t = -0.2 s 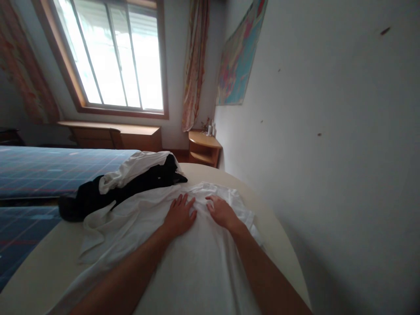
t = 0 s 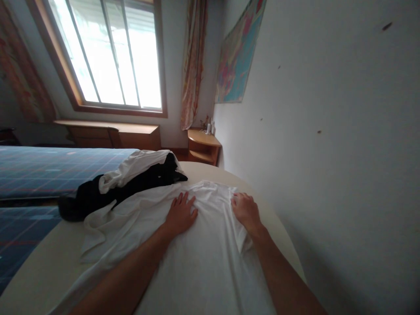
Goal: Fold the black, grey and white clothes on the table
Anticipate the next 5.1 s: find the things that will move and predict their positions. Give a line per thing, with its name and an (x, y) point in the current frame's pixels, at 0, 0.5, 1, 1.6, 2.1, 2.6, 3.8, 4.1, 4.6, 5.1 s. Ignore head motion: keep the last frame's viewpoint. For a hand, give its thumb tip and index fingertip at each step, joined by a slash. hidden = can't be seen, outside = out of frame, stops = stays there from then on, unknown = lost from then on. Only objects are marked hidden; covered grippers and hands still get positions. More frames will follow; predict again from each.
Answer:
white T-shirt: (187, 249) (189, 252) (189, 251) (188, 250) (187, 250) (189, 251) (185, 244) (183, 239) stops
left hand: (195, 210)/(194, 198) (200, 215)/(199, 202) (201, 217)/(201, 202) (200, 217)/(198, 197) (198, 214)/(207, 209) (207, 220)/(208, 220) (190, 204)/(188, 197) (167, 187)/(168, 185) (162, 188)/(163, 186) (166, 185)/(170, 180)
right hand: (232, 200)/(233, 197) (242, 203)/(244, 203) (213, 224)/(219, 210) (212, 217)/(212, 216) (215, 211)/(218, 200) (222, 210)/(225, 200) (203, 195)/(211, 191) (198, 190)/(204, 184) stops

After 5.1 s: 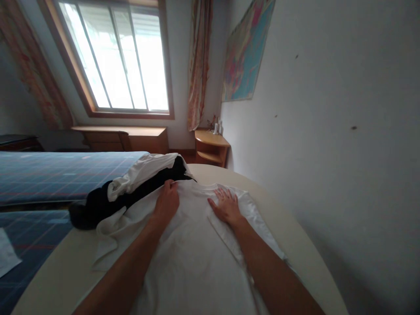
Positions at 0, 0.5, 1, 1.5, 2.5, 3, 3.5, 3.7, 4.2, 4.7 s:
white T-shirt: (194, 248) (195, 247) (195, 248) (197, 253) (205, 269) (203, 268) (200, 269) (197, 246) (194, 241) (192, 234)
left hand: (175, 191)/(179, 185) (193, 201)/(191, 190) (204, 212)/(205, 200) (204, 215)/(203, 200) (225, 243)/(230, 222) (226, 242)/(232, 226) (237, 262)/(246, 256) (247, 262)/(249, 259) (244, 259)/(249, 245) (232, 240)/(232, 221)
right hand: (209, 198)/(215, 190) (210, 197)/(217, 188) (212, 197)/(218, 188) (230, 199)/(229, 193) (286, 267)/(284, 261) (283, 255)/(279, 247) (253, 216)/(256, 212) (249, 211)/(251, 206) (246, 208)/(246, 198) (237, 206)/(242, 196)

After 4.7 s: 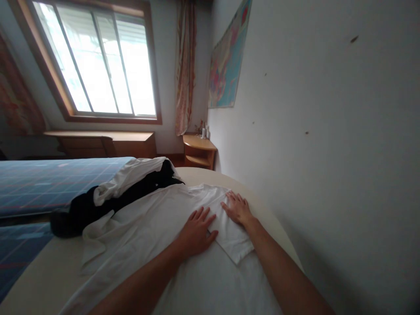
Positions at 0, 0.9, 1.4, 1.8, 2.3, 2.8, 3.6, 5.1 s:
white T-shirt: (180, 232) (188, 261) (187, 259) (188, 262) (183, 262) (179, 261) (187, 250) (196, 269)
left hand: (217, 232)/(217, 216) (218, 234)/(218, 217) (204, 212)/(208, 201) (205, 218)/(213, 209) (202, 201)/(205, 200) (196, 207)/(199, 200) (202, 199)/(205, 194) (204, 217)/(209, 213)
right hand: (222, 203)/(227, 194) (236, 205)/(237, 201) (213, 230)/(211, 218) (230, 250)/(233, 247) (214, 243)/(210, 230) (199, 251)/(194, 242) (202, 227)/(206, 210) (245, 243)/(248, 246)

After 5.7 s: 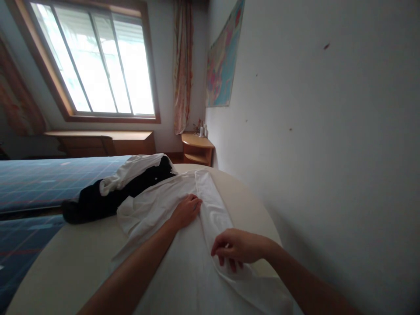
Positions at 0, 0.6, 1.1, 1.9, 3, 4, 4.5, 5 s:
left hand: (200, 203)/(204, 203) (197, 204)/(202, 199) (198, 204)/(204, 201) (199, 204)/(204, 202) (199, 204)/(204, 201) (202, 217)/(202, 205) (219, 251)/(218, 227) (230, 256)/(227, 231)
right hand: (219, 253)/(211, 255) (207, 222)/(212, 219) (219, 223)/(223, 226) (230, 218)/(233, 221) (228, 213)/(226, 211) (205, 219)/(206, 205) (210, 203)/(210, 197) (219, 206)/(221, 196)

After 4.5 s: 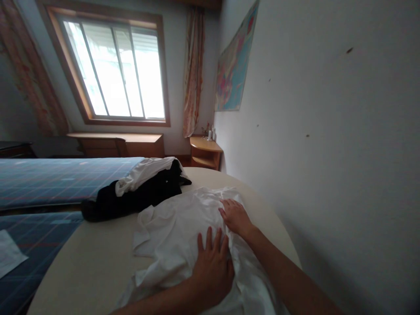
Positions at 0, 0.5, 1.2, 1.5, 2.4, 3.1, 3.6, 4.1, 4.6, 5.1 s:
white T-shirt: (197, 249) (203, 252) (206, 245) (206, 242) (204, 243) (203, 243) (209, 243) (211, 243) stops
left hand: (230, 262)/(229, 236) (243, 270)/(239, 242) (180, 207)/(180, 210) (183, 209)/(181, 205) (167, 200)/(166, 203) (162, 214)/(158, 205) (156, 209)/(154, 203) (162, 197)/(158, 186) (162, 198)/(163, 185) (158, 198)/(163, 187)
right hand: (220, 209)/(220, 203) (229, 213)/(231, 203) (217, 194)/(220, 196) (222, 191)/(223, 193) (202, 201)/(202, 196) (202, 200)/(205, 192) (215, 200)/(215, 195) (214, 201)/(213, 194) (206, 210)/(208, 198) (199, 205)/(205, 194)

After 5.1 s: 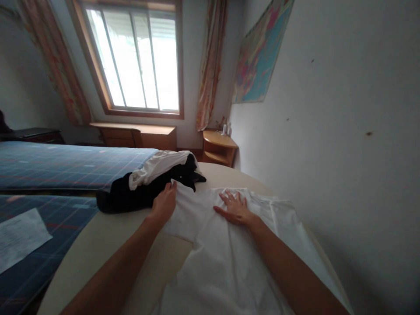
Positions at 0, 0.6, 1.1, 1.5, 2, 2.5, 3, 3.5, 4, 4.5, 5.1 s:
white T-shirt: (230, 252) (240, 252) (237, 256) (234, 256) (230, 250) (230, 249) (231, 248) (234, 248) (238, 250) stops
left hand: (171, 195)/(177, 183) (175, 196)/(184, 184) (174, 197)/(182, 183) (176, 194)/(178, 184) (175, 195)/(175, 181) (176, 196)/(177, 178) (178, 194)/(178, 176) (204, 204)/(217, 183) (206, 234)/(208, 226) (194, 237)/(197, 241) (187, 240)/(196, 228)
right hand: (214, 207)/(220, 194) (178, 306)/(168, 280) outside (205, 218)/(211, 202) (217, 201)/(221, 191) (225, 194)/(227, 189) (231, 196)/(235, 188) (233, 197)/(233, 191) (226, 200)/(231, 204) (228, 211)/(229, 211) (240, 210)/(242, 214)

